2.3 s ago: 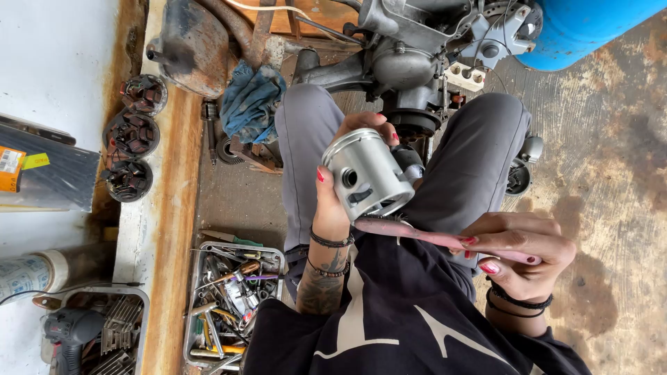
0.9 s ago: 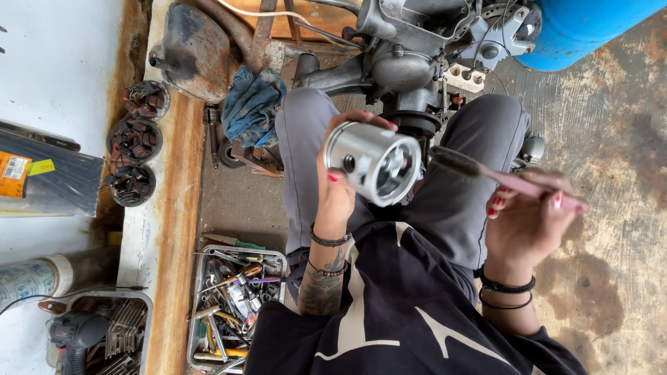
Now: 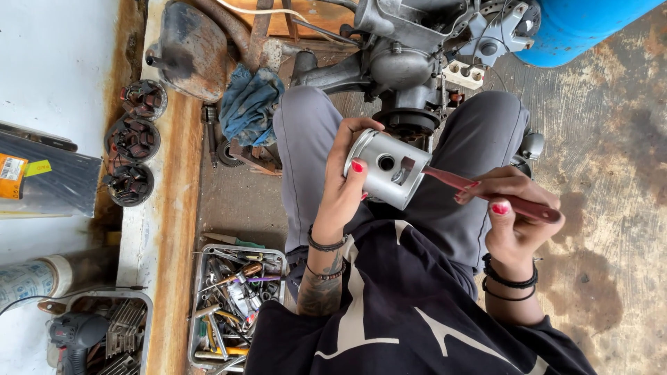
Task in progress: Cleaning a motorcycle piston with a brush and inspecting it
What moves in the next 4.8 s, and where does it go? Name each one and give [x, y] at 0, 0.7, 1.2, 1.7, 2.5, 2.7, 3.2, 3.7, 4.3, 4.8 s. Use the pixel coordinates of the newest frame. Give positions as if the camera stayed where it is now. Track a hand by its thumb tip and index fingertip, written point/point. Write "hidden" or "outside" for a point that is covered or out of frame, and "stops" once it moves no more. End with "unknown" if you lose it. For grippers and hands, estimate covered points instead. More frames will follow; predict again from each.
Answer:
silver motorcycle piston: [387, 169] [391, 157] [387, 162] [355, 155] [361, 153] [364, 159] [388, 165] [408, 190] [391, 176] [388, 190]
pink-handled brush: [474, 189] [466, 189] [454, 204] [495, 204] [491, 190] [484, 211] [459, 206] [485, 223] [492, 198] [495, 244]
left hand: [358, 160]/[380, 131] [376, 164]/[387, 120] [366, 171]/[359, 126] [325, 155]/[354, 147] [336, 152]/[355, 136] [319, 150]/[352, 129] [350, 152]/[385, 134] [397, 204]/[398, 171] [403, 215]/[380, 137] [399, 223]/[379, 166]
right hand: [499, 201]/[479, 192] [479, 199]/[462, 191] [467, 216]/[455, 208] [521, 236]/[512, 226] [523, 216]/[507, 211] [524, 241]/[507, 233] [479, 234]/[464, 211] [499, 240]/[483, 223] [532, 189]/[517, 187] [534, 266]/[517, 251]

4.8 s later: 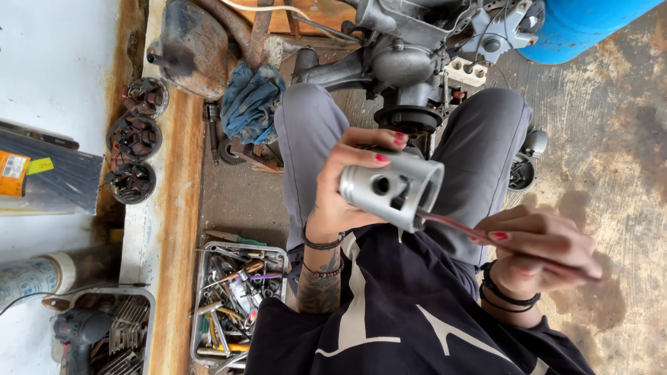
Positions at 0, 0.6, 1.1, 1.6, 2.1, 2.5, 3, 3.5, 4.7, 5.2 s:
silver motorcycle piston: [391, 189] [336, 171] [364, 176] [380, 151] [351, 132] [401, 145] [413, 116] outside outside outside
pink-handled brush: [498, 243] [539, 190] [473, 215] [434, 199] [482, 159] [482, 156] [487, 138] outside [453, 3] [453, 6]
left hand: [401, 222]/[381, 163] [344, 210]/[341, 131] [335, 210]/[366, 118] [363, 148]/[361, 107] [306, 140]/[342, 89] [368, 125]/[402, 88] [385, 114]/[423, 69] outside outside outside
right hand: [538, 265]/[520, 250] [600, 194]/[573, 188] [507, 224]/[501, 223] [418, 197]/[421, 193] [515, 179]/[501, 176] [473, 190]/[484, 174] [497, 146]/[482, 139] outside outside [474, 2]/outside

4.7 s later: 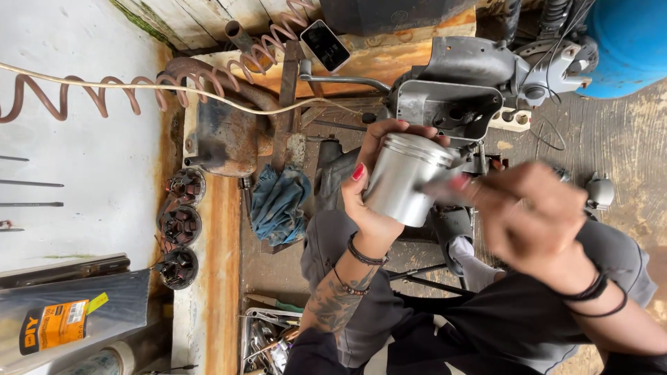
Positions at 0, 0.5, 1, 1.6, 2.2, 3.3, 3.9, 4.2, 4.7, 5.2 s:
silver motorcycle piston: [406, 179] [423, 167] [426, 161] [419, 178] [413, 179] [416, 187] [414, 186] [416, 188] [415, 182] [422, 181]
pink-handled brush: [464, 187] [465, 188] [472, 180] [457, 221] [447, 221] [478, 195] [506, 179] [505, 181] [490, 194] [495, 190]
left hand: [362, 173]/[405, 132] [381, 157]/[427, 123] [388, 165]/[436, 121] [388, 169]/[414, 137] [371, 197]/[426, 149] [347, 171]/[430, 152] [344, 154]/[427, 149] [347, 153]/[430, 150] [353, 129]/[430, 144] [364, 131]/[436, 144]
right hand: [489, 183]/[462, 183] [488, 184]/[466, 183] [482, 181]/[476, 185] [469, 225]/[447, 213] [462, 222]/[445, 216] [487, 197]/[478, 199] [501, 187]/[498, 194] [500, 195]/[497, 204] [473, 220]/[458, 218] [477, 202]/[470, 208]

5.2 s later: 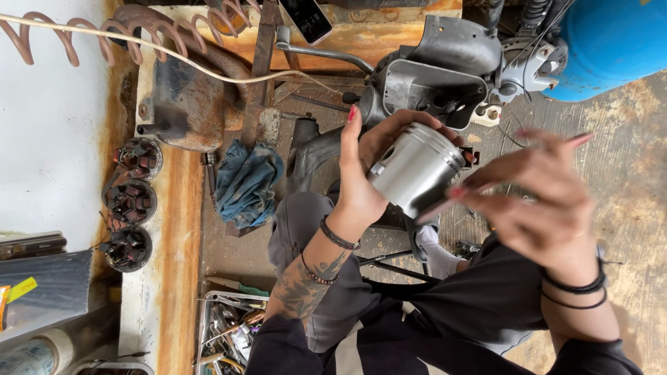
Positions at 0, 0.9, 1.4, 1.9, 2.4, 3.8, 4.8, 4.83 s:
pink-handled brush: [488, 183] [450, 195] [473, 178] [443, 211] [474, 178] [441, 207] [456, 194] [466, 183]
left hand: [356, 109]/[434, 130] [381, 184]/[425, 132] [383, 193]/[432, 138] [355, 155]/[423, 132] [339, 140]/[421, 130] [353, 103]/[427, 119] stops
right hand: [468, 195]/[461, 201] [462, 197]/[463, 210] [475, 184]/[478, 179] [453, 219]/[447, 212] [479, 183]/[480, 185] [454, 212]/[441, 204] [464, 198]/[463, 202] [471, 191]/[471, 194]

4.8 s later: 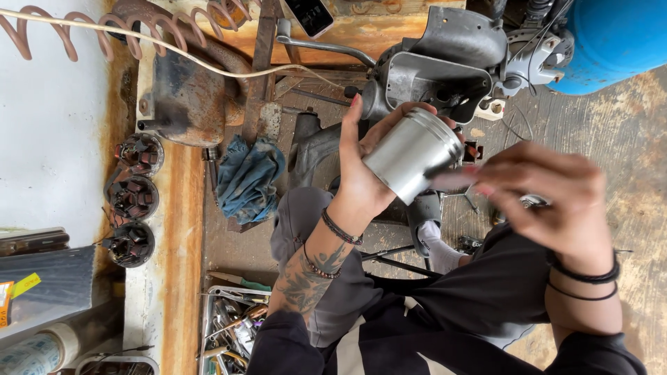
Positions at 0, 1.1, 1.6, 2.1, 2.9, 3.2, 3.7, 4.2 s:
silver motorcycle piston: [413, 155] [422, 169] [422, 163] [432, 170] [434, 166] [440, 167] [447, 146] [497, 129]
pink-handled brush: [469, 179] [487, 167] [451, 200] [498, 168] [496, 166] [517, 153] [498, 187] [571, 139]
left hand: [358, 99]/[428, 112] [383, 188]/[437, 132] [383, 172]/[435, 128] [374, 146]/[436, 129] [383, 115]/[447, 120] [392, 115]/[454, 124] [407, 120]/[461, 118] [468, 182]/[459, 124]
right hand: [474, 187]/[475, 190] [494, 170]/[489, 171] [465, 204]/[458, 201] [433, 226]/[472, 144] [436, 211]/[471, 138] [475, 174]/[475, 134] [438, 189]/[479, 113] [523, 153]/[499, 115]

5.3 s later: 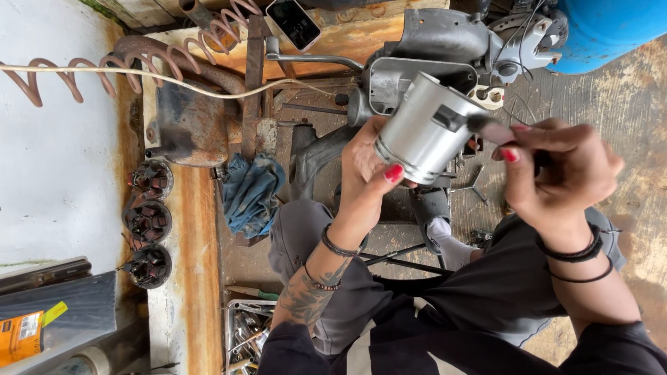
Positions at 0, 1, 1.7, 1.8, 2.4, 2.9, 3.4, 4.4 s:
silver motorcycle piston: [430, 129] [429, 134] [424, 157] [420, 154] [425, 162] [418, 182] [416, 190] [416, 185]
pink-handled brush: [511, 139] [515, 133] [493, 168] [458, 207] [468, 211] [480, 209] [514, 178] [502, 196]
left hand: [398, 171]/[405, 137] [400, 174]/[408, 120] [413, 221]/[411, 101] [408, 218]/[410, 96] [424, 233]/[412, 100] [425, 250]/[402, 111] [425, 267]/[402, 112] [409, 256]/[391, 118]
right hand: [514, 147]/[527, 143] [521, 140]/[537, 139] [503, 174]/[511, 170] [472, 213]/[477, 204] [479, 217]/[485, 212] [494, 214]/[502, 207] [524, 186]/[537, 173] [498, 210]/[501, 239]

